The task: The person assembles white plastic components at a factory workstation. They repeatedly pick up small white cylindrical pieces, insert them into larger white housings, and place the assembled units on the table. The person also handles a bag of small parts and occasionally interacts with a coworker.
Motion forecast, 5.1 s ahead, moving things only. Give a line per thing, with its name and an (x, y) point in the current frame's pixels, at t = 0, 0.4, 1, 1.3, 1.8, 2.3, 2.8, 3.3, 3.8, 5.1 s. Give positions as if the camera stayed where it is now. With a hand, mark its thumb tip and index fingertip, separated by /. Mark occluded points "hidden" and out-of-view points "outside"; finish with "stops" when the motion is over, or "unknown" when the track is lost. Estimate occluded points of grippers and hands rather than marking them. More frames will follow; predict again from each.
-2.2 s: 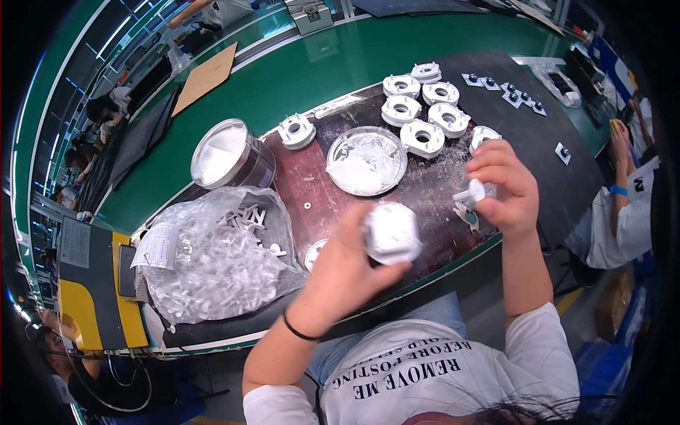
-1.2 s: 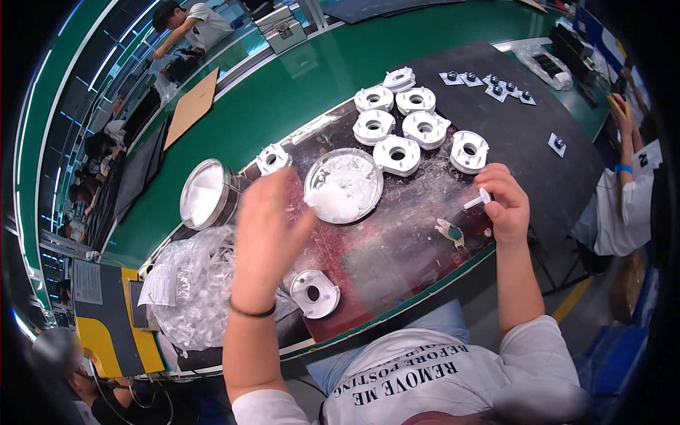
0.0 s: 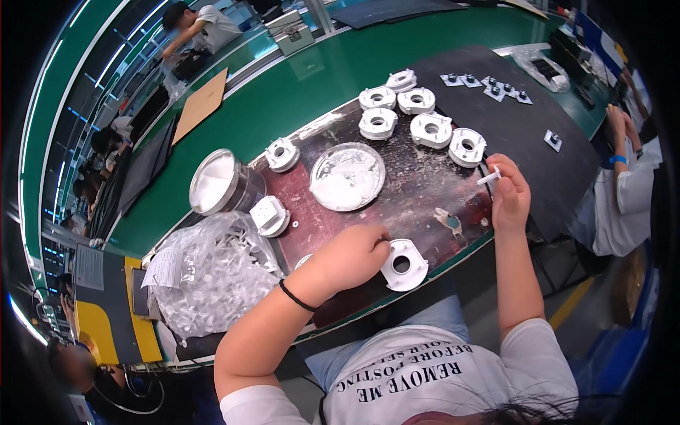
white plastic pin with flat round head: (491, 176) (498, 186) (423, 269) (414, 274) (428, 263) (438, 253) (438, 253) (439, 253) (438, 253) (379, 242)
white angled bracket with small holes: (267, 212) (267, 212) (272, 209) (271, 209) (288, 228) (373, 270) stops
round white plastic housing: (403, 265) (406, 266) (387, 268) (373, 274) stops
left hand: (385, 245)/(384, 241) (246, 233)/(245, 221) (271, 221)/(261, 198) (271, 222)/(262, 198) (296, 252)/(284, 217) (369, 295)/(371, 263) (372, 295)/(373, 256) (372, 293)/(373, 260) (371, 294)/(373, 266) (375, 301)/(361, 247)
right hand: (500, 183)/(490, 168) (511, 191)/(490, 178) (432, 269)/(418, 260) (420, 273)/(407, 265) (440, 263)/(421, 256) (450, 253)/(432, 243) (450, 253)/(432, 243) (452, 254)/(432, 243) (451, 254)/(432, 243) (384, 252)/(382, 233)

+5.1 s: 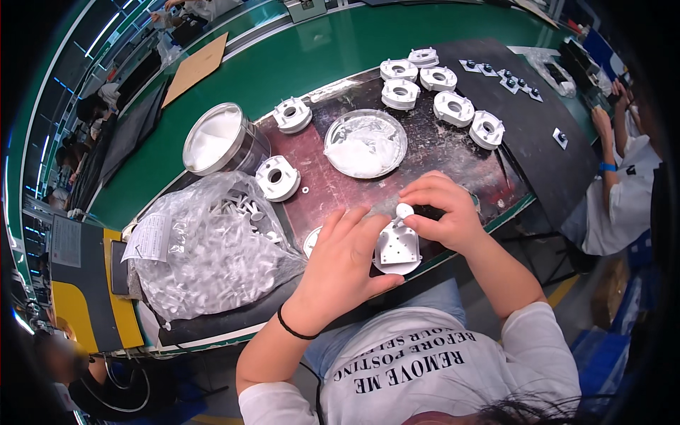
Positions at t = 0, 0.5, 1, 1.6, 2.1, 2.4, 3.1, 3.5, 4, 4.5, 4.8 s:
white plastic pin with flat round head: (403, 214) (402, 220) (402, 220) (404, 219) (397, 225) (397, 226) (404, 223) (470, 190) (484, 190) stops
white angled bracket with small holes: (397, 245) (398, 248) (398, 248) (398, 248) (398, 248) (398, 248) (399, 248) (402, 245) (289, 208) (285, 218) (288, 217)
round white plastic housing: (397, 252) (397, 252) (397, 252) (397, 252) (397, 252) (397, 252) (397, 252) (402, 250) (293, 213) (290, 223) (295, 222)
left hand: (394, 278)/(388, 217) (394, 278)/(391, 214) (395, 278)/(381, 194) (395, 280)/(383, 194) (396, 279)/(382, 194) (395, 278)/(382, 190) (397, 279)/(381, 191) (400, 273)/(394, 192) (305, 233)/(252, 167) (299, 239)/(254, 182) (296, 236)/(252, 182)
right hand: (408, 224)/(406, 204) (408, 230)/(407, 208) (406, 230)/(408, 208) (408, 229)/(409, 207) (404, 233)/(406, 214) (404, 236)/(406, 217) (408, 229)/(413, 211) (471, 202)/(473, 178) (489, 199)/(488, 179) (487, 200)/(485, 182) (486, 203)/(485, 184)

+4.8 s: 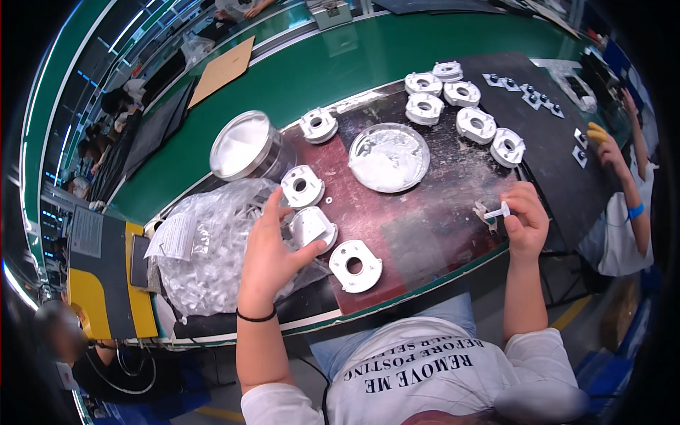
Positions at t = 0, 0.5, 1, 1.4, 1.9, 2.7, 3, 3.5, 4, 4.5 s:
white plastic pin with flat round head: (498, 211) (525, 166) (469, 117) (478, 153) (485, 199) (515, 192) (523, 213) (527, 211) (526, 217) (529, 218)
white angled bracket with small holes: (309, 226) (306, 229) (294, 230) (312, 232) (328, 240) (373, 247) (409, 243) (477, 191) stops
round white plastic housing: (476, 125) (476, 125) (476, 125) (472, 132) (469, 180) (481, 193) (481, 196) (474, 199) stops
left hand: (316, 245)/(275, 192) (306, 246)/(275, 193) (301, 247)/(268, 196) (318, 255)/(285, 195) (333, 264)/(305, 199) (373, 271)/(363, 201) (400, 264)/(412, 194) (467, 207)/(476, 152) (473, 208)/(482, 156) (469, 210)/(475, 155)
right hand: (499, 222)/(500, 202) (531, 169)/(525, 161) (478, 111)/(470, 111) (461, 117)/(460, 124) (487, 193)/(478, 187) (530, 186)/(506, 181) (540, 213)/(517, 206) (541, 214)/(522, 203) (541, 222)/(520, 208) (543, 222)/(522, 209)

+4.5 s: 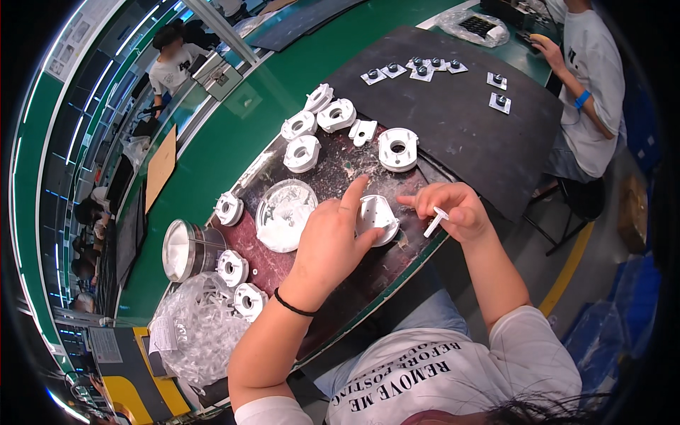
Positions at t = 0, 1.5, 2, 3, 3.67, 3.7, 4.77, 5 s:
white angled bracket with small holes: (374, 216) (366, 235) (364, 238) (366, 237) (368, 236) (368, 237) (360, 261) (362, 261)
round white plastic housing: (378, 221) (368, 239) (367, 243) (369, 242) (370, 241) (370, 241) (362, 265) (361, 265)
left hand: (374, 234)/(358, 179) (366, 257)/(358, 234) (360, 260)/(354, 236) (363, 260)/(356, 235) (364, 259)/(357, 235) (364, 259)/(357, 235) (355, 284)/(352, 260) (356, 286)/(353, 261)

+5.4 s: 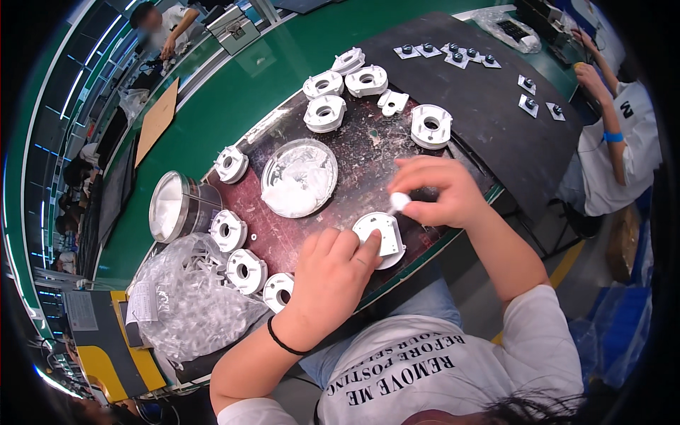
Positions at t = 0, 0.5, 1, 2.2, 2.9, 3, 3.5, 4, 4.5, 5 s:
white plastic pin with flat round head: (398, 202) (376, 208) (377, 210) (377, 209) (376, 217) (375, 217) (374, 217) (443, 173) (446, 183) (444, 181)
white angled bracket with small holes: (381, 237) (382, 240) (382, 241) (381, 241) (382, 240) (382, 240) (382, 240) (386, 241) (331, 257) (272, 267)
round white plastic housing: (380, 241) (380, 241) (380, 241) (380, 241) (380, 241) (380, 241) (380, 241) (392, 246) (340, 258) (281, 268)
left hand: (374, 262)/(378, 238) (378, 261)/(378, 240) (378, 261)/(379, 238) (378, 261)/(379, 239) (378, 262)/(378, 247) (377, 262)/(378, 247) (377, 262)/(378, 247) (401, 266)/(399, 217) (346, 275)/(339, 228) (294, 280)/(280, 241)
right hand: (405, 211)/(398, 193) (381, 217)/(377, 199) (386, 218)/(380, 200) (383, 216)/(381, 199) (385, 225)/(381, 208) (385, 226)/(383, 207) (384, 230)/(376, 206) (447, 184)/(441, 161) (454, 194)/(444, 172) (451, 189)/(443, 170)

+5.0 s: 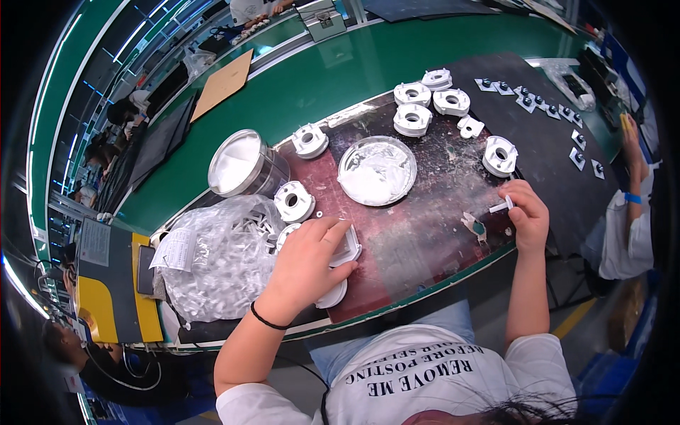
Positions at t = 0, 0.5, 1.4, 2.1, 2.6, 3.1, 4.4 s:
white plastic pin with flat round head: (503, 205) (499, 205) (569, 210) (559, 241) (473, 264) (461, 258) (464, 261)
white angled bracket with small holes: (344, 243) (337, 237) hidden (350, 245) (350, 245) (336, 235) (419, 244)
round white plastic housing: (412, 120) (412, 120) (414, 122) (411, 259) (414, 248) stops
left hand: (349, 264)/(348, 223) (337, 257)/(328, 222) (407, 137)/(407, 127) (415, 243)/(409, 242) (318, 235)/(316, 211) (334, 254)/(328, 217) (408, 268)/(406, 234)
right hand: (508, 213)/(503, 196) (503, 211)/(498, 196) (586, 226)/(560, 193) (574, 263)/(554, 226) (485, 270)/(470, 255) (471, 263)/(456, 250) (471, 267)/(460, 252)

